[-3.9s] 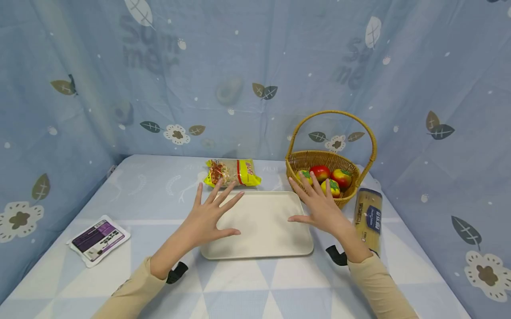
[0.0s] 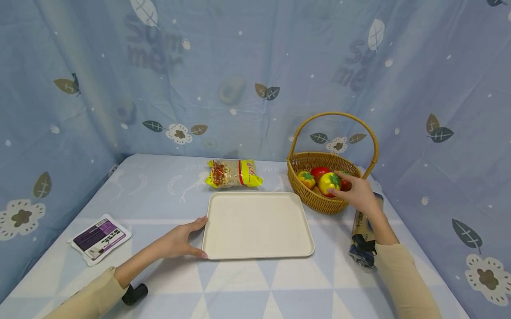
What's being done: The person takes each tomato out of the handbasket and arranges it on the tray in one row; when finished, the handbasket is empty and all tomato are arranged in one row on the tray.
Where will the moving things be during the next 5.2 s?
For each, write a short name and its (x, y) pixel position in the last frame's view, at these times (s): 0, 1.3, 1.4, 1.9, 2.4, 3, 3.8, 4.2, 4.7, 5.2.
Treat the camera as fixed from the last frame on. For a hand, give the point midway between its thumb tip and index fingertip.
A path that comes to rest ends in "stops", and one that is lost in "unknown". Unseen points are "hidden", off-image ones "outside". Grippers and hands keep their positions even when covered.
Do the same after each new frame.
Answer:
yellow-red tomato with green stem: (329, 183) (283, 191) (278, 192) (252, 198) (234, 210) (222, 214) stops
right hand: (330, 181) (283, 190) (278, 191) (250, 197) (231, 206) (219, 210) (217, 211) (217, 211) (224, 210) (244, 197)

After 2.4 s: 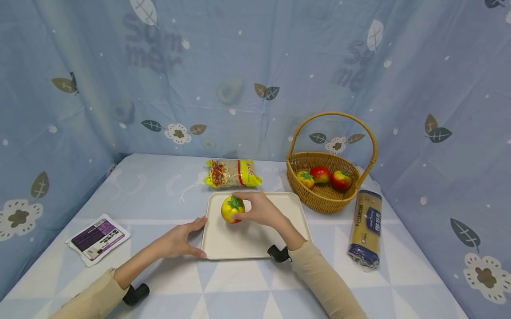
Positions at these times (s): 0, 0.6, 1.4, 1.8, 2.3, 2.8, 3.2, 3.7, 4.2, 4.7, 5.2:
yellow-red tomato with green stem: (233, 210) (222, 214) stops
right hand: (231, 206) (219, 210) (216, 211) (216, 211) (223, 210) (244, 197) (276, 179) (295, 176) (304, 173) stops

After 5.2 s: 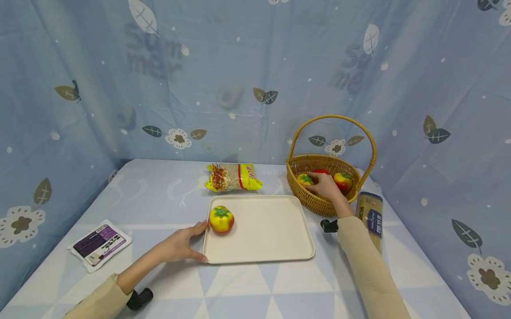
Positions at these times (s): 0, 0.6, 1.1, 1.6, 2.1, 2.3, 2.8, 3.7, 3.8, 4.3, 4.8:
yellow-red tomato with green stem: (305, 182) (309, 180) (312, 179) (313, 175) (295, 180) (290, 182) (276, 190) (254, 213) (253, 214) (248, 219) (247, 219)
right hand: (304, 180) (307, 178) (311, 176) (312, 174) (294, 179) (288, 181) (274, 189) (251, 210) (250, 212) (245, 217) (244, 217)

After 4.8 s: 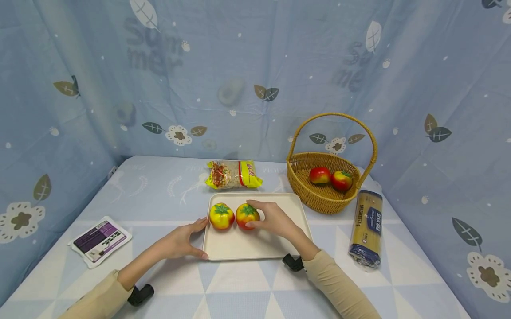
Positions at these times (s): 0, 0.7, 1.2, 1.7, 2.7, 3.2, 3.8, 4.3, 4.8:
right hand: (244, 214) (244, 213) (249, 207) (259, 200) (292, 181) (309, 176) (331, 168) (334, 169) (336, 167)

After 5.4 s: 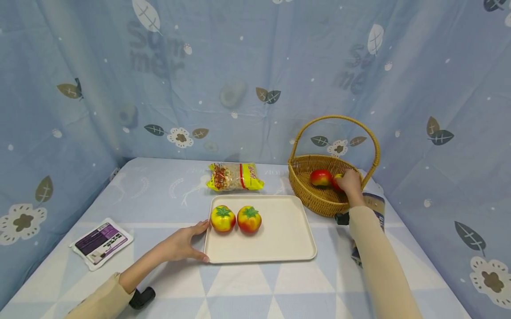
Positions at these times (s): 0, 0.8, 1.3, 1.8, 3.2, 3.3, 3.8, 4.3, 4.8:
yellow-red tomato with green stem: (339, 182) (335, 183) (334, 183) (337, 181) (319, 179) (316, 180) (303, 187) (292, 201) (279, 216)
right hand: (338, 177) (333, 177) (332, 178) (334, 175) (317, 175) (314, 175) (299, 184) (288, 198) (275, 211)

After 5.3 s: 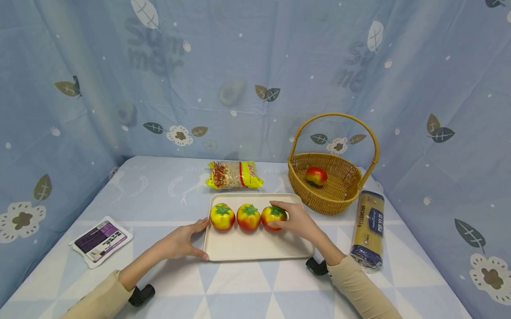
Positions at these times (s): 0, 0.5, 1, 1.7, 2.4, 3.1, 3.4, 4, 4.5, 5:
right hand: (268, 214) (268, 213) (271, 209) (287, 195) (306, 178) (312, 173) (313, 173) (316, 174) (316, 175) (311, 179)

